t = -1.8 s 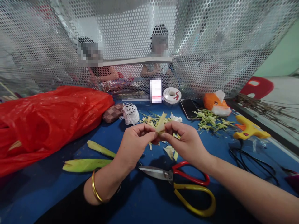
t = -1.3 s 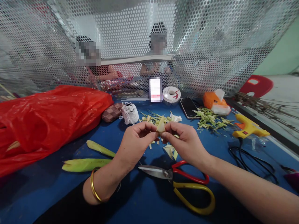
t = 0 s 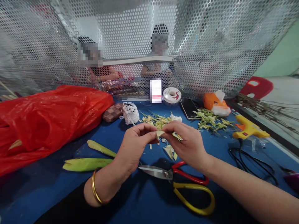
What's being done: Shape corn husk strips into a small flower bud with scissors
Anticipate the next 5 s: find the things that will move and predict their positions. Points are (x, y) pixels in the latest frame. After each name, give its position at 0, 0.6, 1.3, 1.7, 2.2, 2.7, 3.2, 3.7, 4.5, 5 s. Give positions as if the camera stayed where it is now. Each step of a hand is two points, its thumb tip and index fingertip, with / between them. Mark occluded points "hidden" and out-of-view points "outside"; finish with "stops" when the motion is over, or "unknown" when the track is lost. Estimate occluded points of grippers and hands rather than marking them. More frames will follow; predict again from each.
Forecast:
small folded corn husk bud: (160, 133) (163, 128) (159, 134) (163, 128) (162, 129) (159, 130) (160, 127) (160, 128) (159, 132) (162, 131)

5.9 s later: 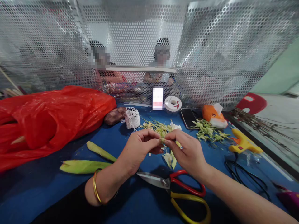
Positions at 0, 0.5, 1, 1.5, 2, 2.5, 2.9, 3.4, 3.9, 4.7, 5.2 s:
small folded corn husk bud: (163, 141) (164, 140) (163, 140) (163, 139) (161, 140) (149, 152) (132, 157) (134, 157) (140, 166) (135, 161) (143, 172)
scissors with red and yellow handles: (171, 185) (171, 185) (171, 185) (171, 185) (171, 185) (172, 188) (177, 188) (171, 187) (171, 192) (172, 182) (170, 193)
short piece of white string: hidden hidden hidden (130, 149) (126, 152) (126, 167) (127, 181) hidden hidden hidden (123, 152)
left hand: (163, 141)/(161, 140) (162, 142)/(165, 143) (164, 140)/(163, 141) (164, 139)/(161, 140) (163, 138)/(159, 140) (150, 152)/(148, 152) (131, 155)/(130, 156) (133, 158)/(131, 155) (143, 168)/(142, 164) (136, 161)/(136, 158) (145, 170)/(141, 170)
right hand: (167, 139)/(166, 144) (164, 137)/(165, 145) (164, 140)/(165, 142) (165, 139)/(166, 139) (163, 141)/(162, 140) (200, 210)/(175, 178) (196, 211)/(173, 177) (167, 216)/(166, 173) (166, 212)/(165, 178) (174, 197)/(170, 172) (169, 203)/(172, 191)

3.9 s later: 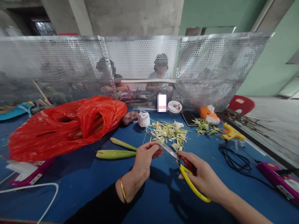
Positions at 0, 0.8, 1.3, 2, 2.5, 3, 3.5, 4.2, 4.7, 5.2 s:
small folded corn husk bud: (159, 144) (155, 142) (162, 148) (168, 157) (168, 154) (148, 142) (142, 137) (140, 138) (140, 140) (144, 137)
scissors with red and yellow handles: (181, 162) (181, 158) (180, 163) (180, 165) (180, 165) (180, 165) (180, 167) (161, 143) (157, 144) (167, 155)
short piece of white string: hidden hidden (151, 132) (151, 142) (152, 138) (152, 147) (151, 151) hidden hidden hidden
left hand: (161, 145)/(160, 144) (156, 141)/(155, 142) (164, 145)/(159, 148) (170, 157)/(166, 159) (167, 149)/(165, 154) (149, 140)/(148, 141) (142, 136)/(142, 138) (139, 137)/(138, 140) (139, 138)/(139, 141) (147, 136)/(145, 140)
right hand: (179, 173)/(176, 154) (183, 166)/(178, 152) (180, 169)/(181, 162) (169, 158)/(171, 164) (168, 159)/(171, 161) (191, 173)/(188, 169) (197, 173)/(179, 158) (156, 145)/(162, 148) (153, 150)/(158, 148) unknown

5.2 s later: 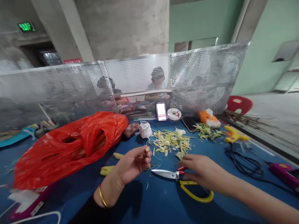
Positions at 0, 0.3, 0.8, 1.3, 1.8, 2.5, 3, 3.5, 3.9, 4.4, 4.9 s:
small folded corn husk bud: (148, 149) (185, 161) (179, 153) (184, 153) (186, 155) (186, 156) (202, 130) (199, 132) (197, 133) (175, 136) (178, 137)
scissors with red and yellow handles: (172, 167) (180, 176) stops
crossed corn husk strip piece: hidden hidden hidden hidden hidden hidden hidden hidden (166, 134) (169, 145) (171, 145)
short piece of white string: hidden hidden (196, 152) (213, 142) stops
left hand: (150, 148)/(149, 152) (186, 158)/(185, 163) (181, 149)/(177, 154) (186, 149)/(181, 154) (189, 153)/(185, 156) (188, 154)/(185, 156) (176, 139)/(178, 138) (179, 139)/(179, 140) (174, 137)/(172, 136) (176, 148)/(174, 146) (172, 146)/(169, 141)

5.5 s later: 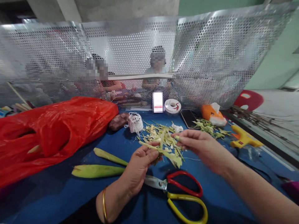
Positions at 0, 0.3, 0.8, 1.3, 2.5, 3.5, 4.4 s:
small folded corn husk bud: (177, 138) (167, 154) (174, 150) (162, 153) (162, 157) (165, 160) (166, 161)
crossed corn husk strip piece: (160, 150) (164, 155) (159, 148) (163, 152) (164, 157) (167, 161) (168, 162)
left hand: (159, 151)/(158, 145) (165, 156)/(161, 148) (158, 149)/(156, 143) (161, 151)/(160, 147) (168, 161)/(167, 157) (170, 164)/(167, 161) (171, 165)/(169, 161)
right hand: (179, 137)/(179, 140) (168, 154)/(171, 156) (176, 149)/(177, 150) (182, 137)/(183, 141) (170, 158)/(169, 167) (171, 161)/(170, 166) (167, 159)/(170, 161)

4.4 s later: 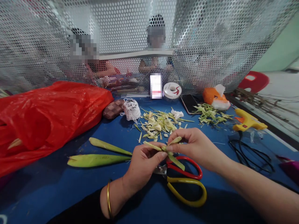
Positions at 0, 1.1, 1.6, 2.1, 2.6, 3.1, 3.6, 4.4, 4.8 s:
crossed corn husk strip piece: (167, 150) (166, 154) (164, 154) (165, 154) (161, 153) (161, 156) (164, 155) stops
left hand: (171, 153)/(168, 149) (169, 151)/(163, 148) (166, 150)/(159, 147) (167, 150)/(161, 147) (162, 149)/(156, 147) (165, 150)/(158, 149) (171, 158)/(163, 149) (170, 157)/(165, 149) (170, 156)/(163, 148)
right hand: (166, 147)/(169, 149) (163, 147)/(169, 152) (170, 145)/(162, 139) (171, 145)/(171, 151) (167, 148)/(162, 149) (170, 150)/(165, 152) (172, 146)/(172, 154) (168, 151)/(172, 154) (168, 149)/(171, 152)

